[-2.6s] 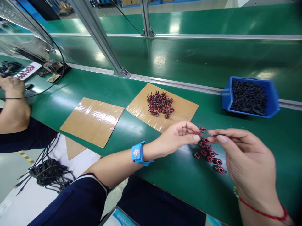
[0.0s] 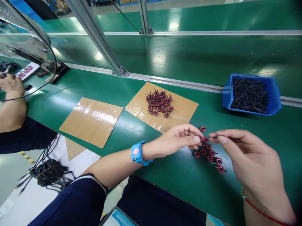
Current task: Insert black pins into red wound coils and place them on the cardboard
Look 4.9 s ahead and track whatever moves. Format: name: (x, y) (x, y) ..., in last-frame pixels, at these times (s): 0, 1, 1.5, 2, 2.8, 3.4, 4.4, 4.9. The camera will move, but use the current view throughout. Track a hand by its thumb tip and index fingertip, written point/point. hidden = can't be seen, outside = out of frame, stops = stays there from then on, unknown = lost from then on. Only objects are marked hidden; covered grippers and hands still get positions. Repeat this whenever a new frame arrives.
red wound coil: (204, 140) (202, 144) (196, 137) (195, 138) (199, 141) (198, 140) (154, 119) hidden
black pins: (213, 137) (207, 144) hidden hidden hidden hidden hidden hidden
black pins: hidden hidden hidden hidden (218, 130) (214, 132) (235, 126) (236, 124)
left hand: (207, 138)/(203, 138) (205, 140)/(202, 147) (197, 133)/(198, 135) (198, 133)/(197, 135) (202, 136)/(202, 141) (201, 135)/(201, 139) (156, 123)/(156, 120) (181, 135)/(180, 129)
right hand: (217, 138)/(216, 135) (208, 146)/(206, 146) (244, 101)/(243, 97) unknown

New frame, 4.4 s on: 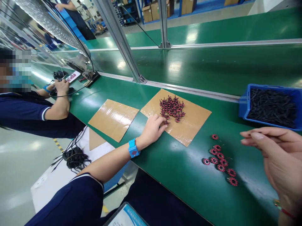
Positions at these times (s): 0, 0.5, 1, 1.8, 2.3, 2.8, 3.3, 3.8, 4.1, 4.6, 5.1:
red wound coil: (215, 137) (215, 137) (218, 133) (213, 139) (214, 137) (217, 137) (220, 141) (218, 140) (218, 140) (218, 141) (217, 138)
black pins: (249, 136) (251, 134) (243, 135) (219, 141) (223, 141) (236, 139) (226, 142) (237, 140) (238, 140) (237, 140) hidden
left hand: (167, 125)/(167, 123) (191, 139)/(191, 134) (220, 138)/(221, 132) (224, 146)/(216, 138) (222, 143)/(215, 136) (220, 139)/(219, 135) (223, 142)/(220, 140) (221, 141)/(218, 140) (222, 141)/(219, 140) (222, 141)/(219, 140) (221, 140)/(220, 136)
right hand: (249, 133)/(254, 132) (252, 131)/(253, 128) (244, 134)/(241, 132) (219, 143)/(218, 142) (224, 141)/(225, 139) (237, 138)/(238, 137) (225, 144)/(225, 143) (241, 137)/(241, 137) (242, 137)/(241, 137) (242, 137)/(243, 137) (269, 116)/(270, 108)

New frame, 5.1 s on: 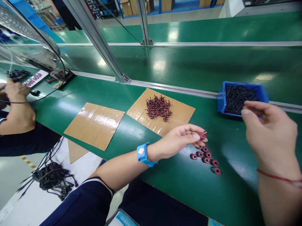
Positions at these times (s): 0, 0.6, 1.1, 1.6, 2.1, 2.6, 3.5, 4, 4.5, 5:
red wound coil: (202, 136) (200, 135) (199, 135) (199, 135) (199, 137) (199, 137) (200, 139) (199, 136) (148, 121) hidden
black pins: hidden hidden hidden (208, 132) (222, 135) (215, 136) (212, 136) hidden hidden hidden
left hand: (206, 137)/(205, 133) (203, 137)/(201, 133) (202, 136)/(200, 133) (206, 139)/(200, 133) (208, 142)/(200, 135) (207, 142)/(200, 135) (209, 144)/(201, 137) (203, 139)/(203, 131) (150, 125)/(151, 122) (148, 120)/(145, 113)
right hand: (241, 111)/(242, 103) (240, 96)/(239, 95) unknown

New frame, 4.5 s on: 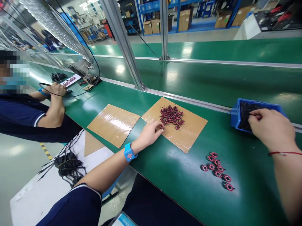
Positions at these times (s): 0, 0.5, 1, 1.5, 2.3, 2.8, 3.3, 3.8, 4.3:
red wound coil: (204, 168) (204, 168) (204, 168) (218, 147) (210, 147) (210, 148) (212, 147) (214, 151) (215, 151)
black pins: hidden hidden (260, 117) (225, 150) (235, 151) (230, 151) (230, 151) (221, 152) (232, 150)
left hand: (162, 130)/(164, 128) (161, 126)/(159, 118) (206, 177)/(205, 164) (225, 154)/(222, 146) (215, 153)/(213, 147) (217, 154)/(213, 148) (216, 152)/(216, 144) (219, 157)/(215, 149) (222, 156)/(216, 149)
right hand: (251, 115)/(249, 114) (251, 114)/(252, 116) (260, 119)/(259, 120) (225, 152)/(224, 155) (232, 152)/(234, 151) (229, 153)/(231, 152) (226, 151)/(227, 150) (221, 153)/(221, 153) (233, 149)/(233, 145)

